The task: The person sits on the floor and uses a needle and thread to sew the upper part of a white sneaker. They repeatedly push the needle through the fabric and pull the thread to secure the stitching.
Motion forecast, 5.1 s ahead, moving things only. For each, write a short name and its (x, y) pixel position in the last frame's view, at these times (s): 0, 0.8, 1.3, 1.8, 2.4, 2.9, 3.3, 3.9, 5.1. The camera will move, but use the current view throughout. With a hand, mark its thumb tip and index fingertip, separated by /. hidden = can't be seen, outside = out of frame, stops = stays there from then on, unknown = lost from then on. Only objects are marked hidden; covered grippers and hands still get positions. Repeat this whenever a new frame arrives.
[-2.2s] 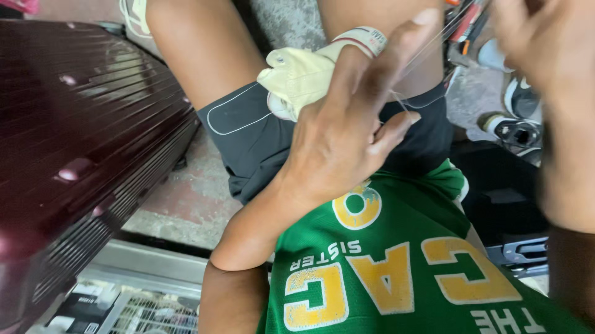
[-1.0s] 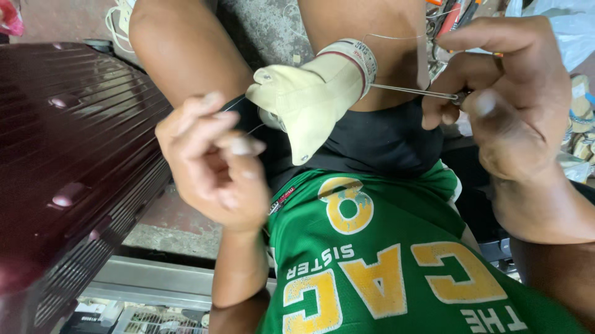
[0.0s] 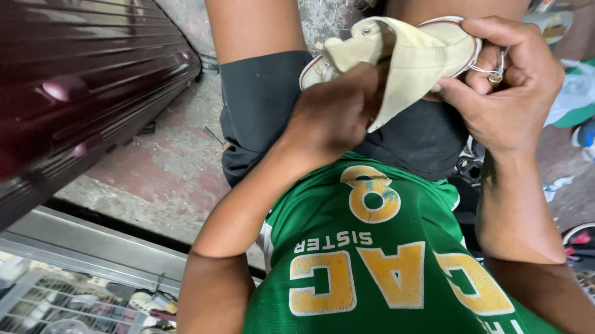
cream canvas high-top sneaker: (400, 61) (382, 68) (400, 66) (408, 62) (389, 63) (363, 71) (383, 68) (365, 66) (407, 43)
wooden-handled stitching awl: (495, 77) (483, 78) (481, 75) (460, 85) (450, 79) (483, 92) (466, 88) (439, 82) (509, 163)
white sewing thread: (482, 69) (287, 66) (265, 59) (260, 54) (254, 53) (260, 45) (274, 35) (255, 35) (462, 79)
left hand: (368, 106)/(376, 89) (232, 68)/(223, 95) (324, 87)/(340, 65) (382, 87)/(389, 63) (365, 90)/(358, 74) (349, 98)/(340, 64) (376, 95)/(375, 68) (362, 100)/(361, 82) (398, 48)/(420, 22)
right hand: (440, 78)/(474, 32) (430, 74)/(466, 32) (428, 73)/(461, 28) (411, 103)/(465, 28) (394, 98)/(450, 36) (444, 86)/(456, 92) (473, 62)/(468, 78) (404, 53)/(417, 69) (555, 139)/(522, 154)

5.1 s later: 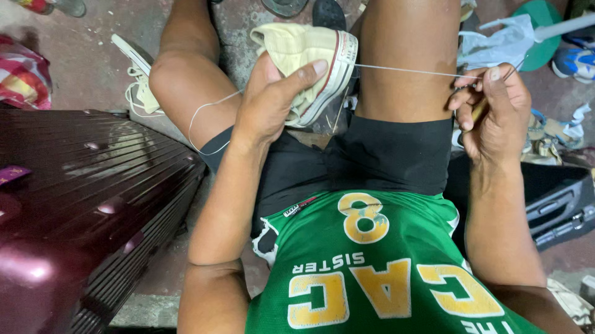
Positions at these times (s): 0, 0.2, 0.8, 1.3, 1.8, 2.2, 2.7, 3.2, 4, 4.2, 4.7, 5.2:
cream canvas high-top sneaker: (311, 60) (316, 68) (335, 80) (356, 56) (337, 47) (328, 43) (326, 41) (329, 44) (308, 39) (307, 39) (355, 52) (364, 51)
wooden-handled stitching awl: (479, 108) (485, 114) (476, 101) (443, 105) (454, 87) (419, 76) (419, 68) (389, 43) (419, 41) (426, 40) (444, 39) (440, 44)
white sewing thread: (404, 71) (409, 61) (401, 56) (390, 81) (407, 63) (407, 63) (407, 63) (407, 63) (338, 80) (319, 85) (268, 98) hidden
left hand: (322, 69)/(329, 49) (323, 57)/(331, 39) (341, 62)/(349, 48) (378, 77)/(372, 51) (359, 69)/(353, 52) (349, 63)/(351, 48) (351, 60)/(346, 45) (356, 60)/(351, 51) (334, 52)/(333, 46) (337, 47)/(330, 45) (209, 101)/(204, 96) (368, 71)/(370, 68)
right hand: (497, 72)/(484, 96) (505, 73)/(491, 93) (499, 67)/(489, 79) (440, 66)/(432, 78) (434, 75)/(425, 63) (393, 72)/(383, 55) (400, 61)/(385, 40) (404, 57)/(391, 37) (361, 60)/(359, 40) (342, 55)/(359, 39) (422, 36)/(423, 29) (422, 43)/(427, 36)

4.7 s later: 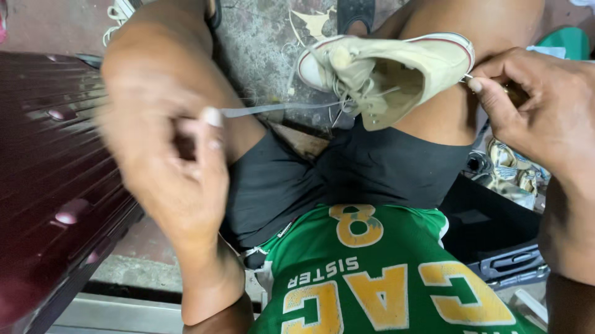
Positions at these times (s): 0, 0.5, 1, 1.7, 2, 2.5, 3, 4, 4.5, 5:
cream canvas high-top sneaker: (390, 72) (402, 76) (385, 73) (363, 80) (360, 84) (359, 82) (354, 81) (333, 67) stops
wooden-handled stitching awl: (497, 88) (492, 94) (485, 90) (430, 86) (429, 90) (430, 87) (521, 83) (482, 106) (461, 118) hidden
white sewing thread: (279, 108) hidden hidden hidden hidden hidden (430, 84) (387, 114) (378, 121) (396, 98)
left hand: (210, 120)/(203, 110) (399, 99)/(402, 95) (355, 98)/(369, 98) (360, 94)/(372, 85) (362, 101)/(371, 94) (371, 101)/(374, 95) (356, 99)/(363, 77) (384, 92)/(385, 82) (393, 134)/(399, 56) (396, 129)/(387, 42)
right hand: (473, 76)/(477, 69) (472, 87)/(479, 80) (462, 89)/(461, 78) (444, 97)/(441, 78) (439, 116)/(449, 93) (425, 93)/(470, 95) (466, 91)/(514, 88) (398, 134)/(416, 90) (415, 130)/(425, 116) (555, 79)/(574, 66)

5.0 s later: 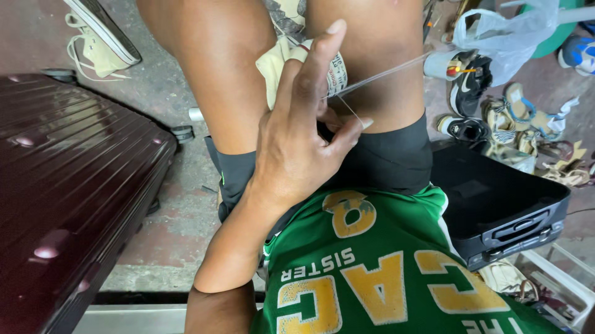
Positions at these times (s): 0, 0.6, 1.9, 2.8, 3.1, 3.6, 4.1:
cream canvas high-top sneaker: (284, 63) (284, 63) (353, 34) (338, 60) (337, 43) (341, 59) (337, 62)
wooden-handled stitching awl: hidden hidden (457, 67) (459, 65) (432, 68) (429, 72) (447, 69)
white sewing thread: (372, 80) (352, 101) (448, 68) (248, 79) (208, 88) (211, 84) (275, 77)
left hand: (361, 122)/(329, 40) (361, 112)/(317, 11) (386, 87)/(403, 58) (181, 111)/(179, 111) (350, 86)/(363, 59) (332, 84)/(346, 56) (227, 79)/(226, 88)
right hand: (531, 41)/(549, 25) (398, 91)/(384, 63) (402, 72)/(434, 20) (403, 70)/(443, 22) (381, 80)/(413, 32) (375, 85)/(408, 32) (392, 80)/(422, 30)

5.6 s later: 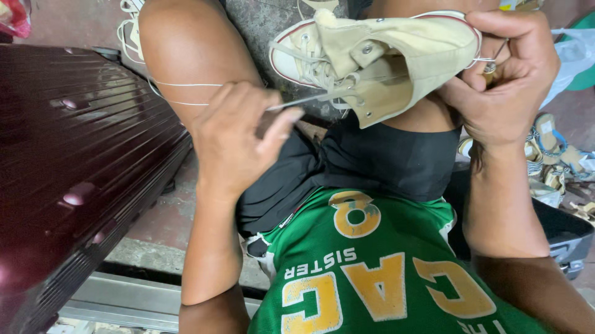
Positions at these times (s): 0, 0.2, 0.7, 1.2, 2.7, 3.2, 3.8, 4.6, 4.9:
cream canvas high-top sneaker: (381, 60) (384, 60) (386, 53) (379, 52) (380, 65) (377, 67) (368, 70) (357, 56) (355, 53)
wooden-handled stitching awl: (490, 69) (493, 70) (468, 73) (449, 78) (471, 76) hidden hidden (459, 111) (449, 112)
white sewing thread: (302, 100) (243, 83) (214, 87) (234, 70) (252, 60) (263, 54) (253, 56) (246, 50) (246, 50)
left hand: (292, 108)/(273, 98) (197, 78)/(187, 95) (373, 81)/(394, 53) (375, 66)/(384, 44) (364, 87)/(373, 60) (364, 88)/(375, 77) (359, 94)/(354, 85) (369, 63)/(373, 54) (369, 66)/(371, 58)
right hand: (438, 68)/(477, 30) (443, 70)/(484, 30) (416, 73)/(454, 29) (392, 86)/(441, 11) (444, 87)/(463, 77) (516, 60)/(491, 80) (502, 25)/(484, 55) (437, 101)/(435, 79) (429, 95)/(417, 72)

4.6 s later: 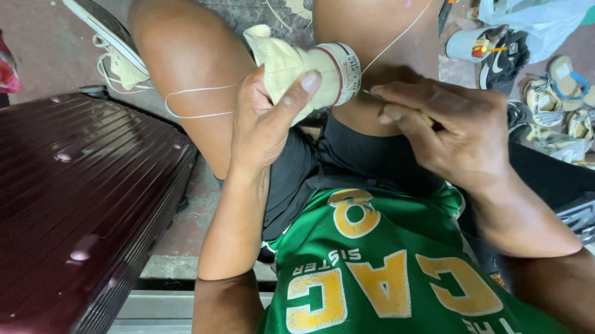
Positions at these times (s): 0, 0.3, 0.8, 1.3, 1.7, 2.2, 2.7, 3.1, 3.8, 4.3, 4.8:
cream canvas high-top sneaker: (302, 74) (299, 72) (300, 76) (309, 66) (296, 59) (287, 61) (306, 89) (350, 59) (354, 68) (333, 73) (330, 73)
wooden-handled stitching awl: (416, 115) (407, 115) (372, 104) hidden hidden hidden (383, 74) (449, 54) (432, 64) (407, 79) (396, 82)
white sewing thread: (195, 90) (195, 90) (195, 90) (195, 90) (195, 90) (195, 90) (164, 110) (172, 162) (185, 129) (222, 90) (222, 86)
left hand: (314, 82)/(320, 67) (314, 84)/(319, 72) (320, 89)/(325, 81) (327, 85)/(322, 91) (316, 72)/(321, 67) (311, 71)/(314, 56) (251, 121)/(260, 105) (157, 171)/(161, 158) (293, 101)/(304, 101) (352, 88)/(362, 74) (336, 90)/(344, 68)
right hand: (393, 106)/(385, 85) (385, 100)/(366, 81) (381, 105)/(361, 85) (382, 115)/(352, 75) (359, 106)/(357, 82) (318, 109)/(340, 78) (381, 75)/(391, 69) (448, 50)/(455, 51) (437, 66)/(442, 61) (428, 87)/(418, 71) (423, 89)/(406, 71)

